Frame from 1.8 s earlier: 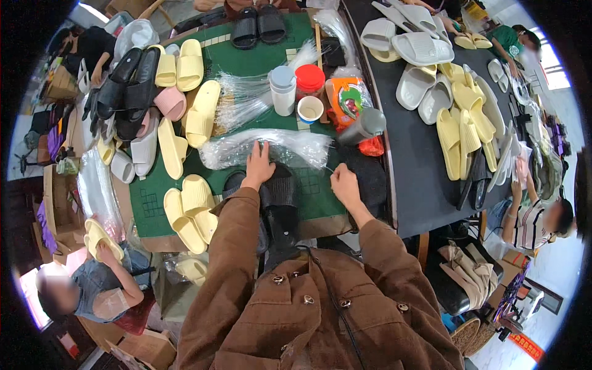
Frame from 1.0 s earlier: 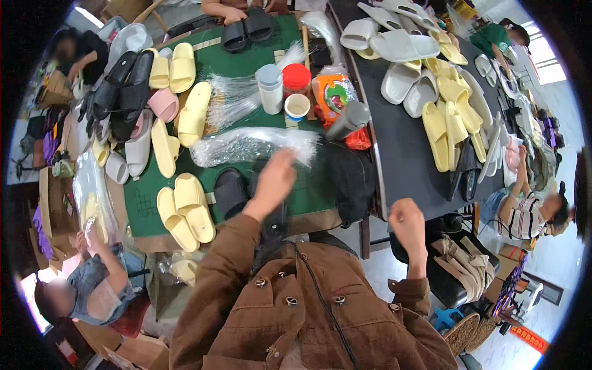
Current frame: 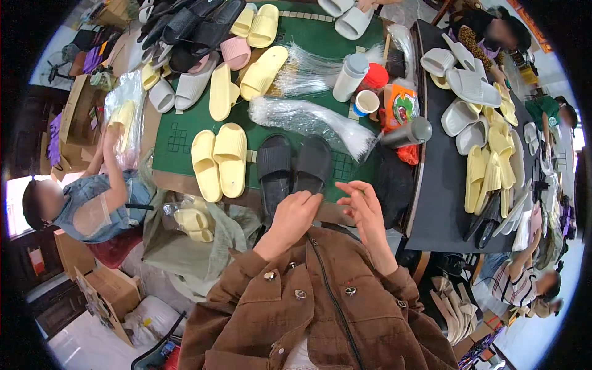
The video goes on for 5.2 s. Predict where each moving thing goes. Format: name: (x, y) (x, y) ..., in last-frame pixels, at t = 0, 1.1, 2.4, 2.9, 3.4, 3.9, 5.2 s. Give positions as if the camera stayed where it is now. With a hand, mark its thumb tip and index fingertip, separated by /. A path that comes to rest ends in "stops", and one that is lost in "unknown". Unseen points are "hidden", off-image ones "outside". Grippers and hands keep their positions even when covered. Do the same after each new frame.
black slipper: (275, 172) (275, 172) (274, 167) (278, 164) (277, 165) (287, 176) (295, 168)
black slipper: (312, 169) (312, 169) (312, 169) (315, 166) (313, 174) (317, 189) (327, 184)
clear plastic tie: (333, 196) (298, 225) (303, 205) (304, 183) (332, 150) (310, 148) (323, 162)
left hand: (316, 204)/(320, 198) (277, 202)/(279, 197) (295, 194)/(278, 178) (305, 181)/(290, 179) (300, 177)/(291, 178) (306, 191)/(298, 194) (321, 164)/(321, 158)
right hand: (359, 190)/(350, 190) (312, 217)/(310, 219) (311, 195)/(308, 195) (308, 176)/(304, 177) (338, 151)/(338, 152) (320, 142)/(320, 143) (328, 162)/(323, 162)

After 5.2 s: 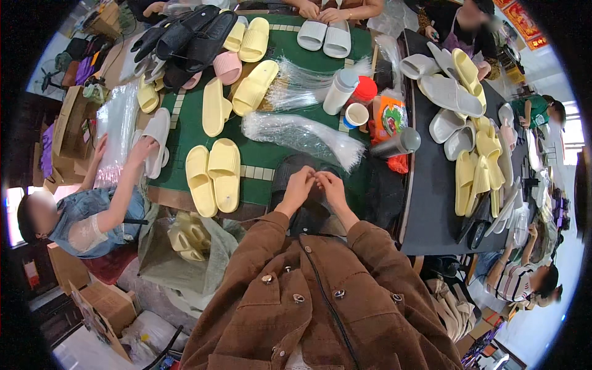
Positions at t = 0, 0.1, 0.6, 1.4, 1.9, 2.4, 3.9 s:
black slipper: (468, 222) (468, 222) (468, 222) (468, 222) (468, 222) (468, 222) (421, 225)
black slipper: (480, 225) (480, 225) (480, 225) (480, 225) (480, 225) (480, 225) (451, 241)
left hand: (313, 177)/(313, 171) (312, 176)/(312, 172) (312, 179)/(313, 178) (312, 181)/(309, 178) (310, 183)/(313, 170) (312, 191)/(318, 171) (299, 209)/(302, 197)
right hand: (320, 175)/(315, 175) (320, 176)/(314, 175) (318, 183)/(317, 178) (318, 186)/(317, 181) (322, 174)/(323, 172) (406, 186)/(406, 185) (418, 236)/(419, 244)

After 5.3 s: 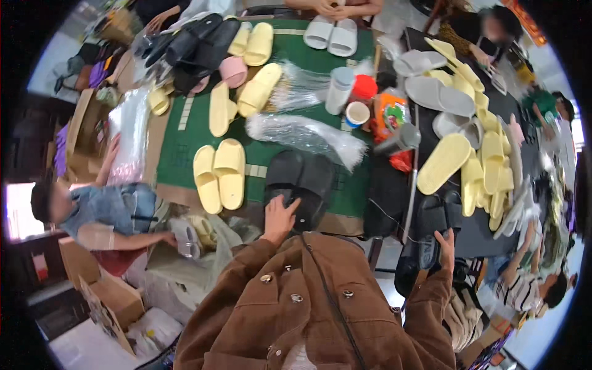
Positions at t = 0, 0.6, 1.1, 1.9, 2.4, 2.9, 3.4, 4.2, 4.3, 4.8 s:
black slipper: (281, 180) (243, 173) (198, 162) (192, 171) stops
black slipper: (314, 190) (274, 180) (223, 172) (215, 174) stops
black slipper: (428, 227) (427, 230) (398, 227) (284, 181) (278, 184) (273, 187) (283, 185) stops
black slipper: (450, 213) (449, 214) (428, 200) (320, 180) (310, 187) (304, 195) (312, 197) (301, 193) stops
clear plastic tie: (388, 218) (400, 225) hidden hidden hidden hidden (337, 186) (315, 199) (316, 200) (294, 220)
left hand: (292, 216)/(297, 199) (257, 195)/(259, 178) (212, 179)/(210, 168) (268, 189)/(259, 174) (284, 186)/(281, 167) (275, 200)/(271, 180) (286, 199)/(285, 186) (293, 214)/(294, 202) (310, 218)/(313, 207) (257, 201)/(260, 197)
right hand: (437, 232)/(449, 226) (443, 237)/(448, 226) (419, 238)/(424, 230) (327, 200)/(326, 189) (331, 193)/(330, 176) (345, 189)/(356, 174) (337, 193)/(331, 191) (346, 192)/(339, 192) (334, 194)/(325, 192) (327, 214)/(325, 216)

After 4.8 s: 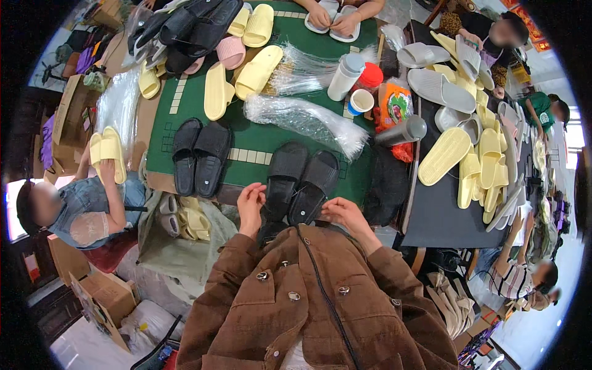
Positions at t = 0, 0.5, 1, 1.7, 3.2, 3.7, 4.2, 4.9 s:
black slipper: (285, 179) (285, 179) (288, 169) (289, 165) (292, 163) (293, 163) (296, 153) (301, 156)
black slipper: (314, 187) (314, 187) (319, 176) (321, 167) (319, 182) (319, 183) (322, 184) (324, 184)
clear plastic tie: (296, 208) (297, 198) (300, 195) (293, 149) (303, 155) (306, 149) (313, 158) (314, 167)
left hand: (256, 188)/(259, 183) (276, 208)/(281, 205) (298, 200)/(286, 178) (304, 186)/(292, 178) (307, 192)/(296, 186) (306, 190)/(296, 184) (309, 163)/(310, 156) (311, 167)/(309, 165)
right hand: (330, 203)/(328, 205) (314, 207)/(312, 204) (302, 195)/(312, 184) (309, 202)/(308, 190) (314, 154)/(315, 156) (317, 147)/(317, 150) (316, 160)/(317, 161) (318, 167)/(318, 166)

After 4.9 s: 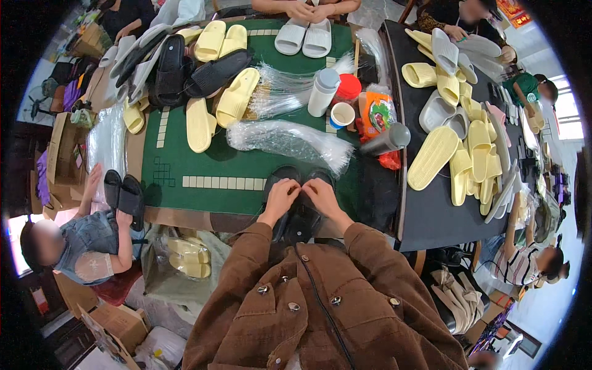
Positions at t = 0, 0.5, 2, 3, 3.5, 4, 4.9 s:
black slipper: (280, 190) (284, 193) (260, 181) (229, 200) (145, 173) stops
black slipper: (310, 208) (312, 210) (303, 190) (267, 168) (196, 184) (166, 190) (166, 190)
yellow slipper: (432, 158) (432, 158) (449, 166) (441, 187) (408, 231) (289, 205) (301, 204)
yellow slipper: (459, 176) (459, 176) (463, 170) (458, 168) (415, 185) (312, 172) (287, 171)
left hand: (299, 188)/(297, 186) (299, 185)/(298, 182) (225, 190)/(236, 169) (232, 211)/(228, 192) (216, 214)/(210, 202) (209, 196)/(203, 186) (275, 196)/(279, 188)
right hand: (306, 187)/(306, 185) (307, 183)/(304, 178) (441, 189)/(452, 183) (449, 186)/(453, 178) (413, 219)/(414, 215) (306, 203)/(309, 188) (308, 204)/(317, 192)

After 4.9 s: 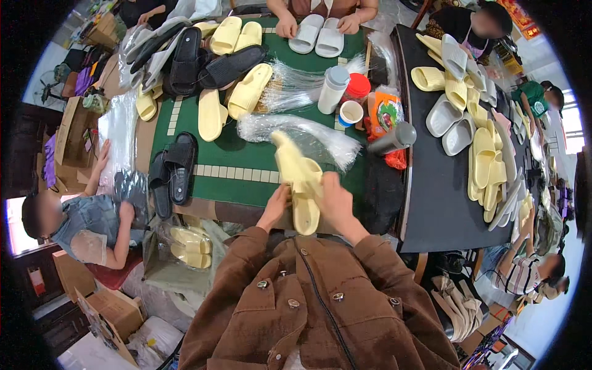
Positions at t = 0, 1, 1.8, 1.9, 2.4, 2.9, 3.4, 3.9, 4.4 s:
yellow slipper: (306, 198) (305, 192) (310, 193) (311, 193) (307, 189) (298, 188) (241, 181) stops
yellow slipper: (295, 163) (260, 183) (278, 185) (281, 184) (278, 177) (268, 179) (215, 184) stops
yellow slipper: (482, 157) (482, 157) (482, 157) (482, 157) (482, 157) (482, 157) (482, 163) (416, 230) (423, 209)
yellow slipper: (474, 178) (474, 178) (474, 178) (474, 178) (474, 178) (474, 178) (473, 176) (432, 185) (430, 183)
left hand: (282, 189)/(286, 182) (253, 188)/(254, 179) (267, 194)/(264, 182) (272, 198)/(264, 181) (288, 206)/(290, 189) (287, 201)/(284, 190) (231, 193)/(226, 177) (235, 193)/(228, 177) (238, 197)/(230, 177)
right hand: (313, 197)/(323, 186) (297, 202)/(300, 189) (321, 195)/(336, 175) (319, 197)/(334, 176) (339, 196)/(335, 189) (468, 202)/(466, 199) (480, 189)/(477, 191) (440, 252)/(437, 246) (438, 212)/(448, 198)

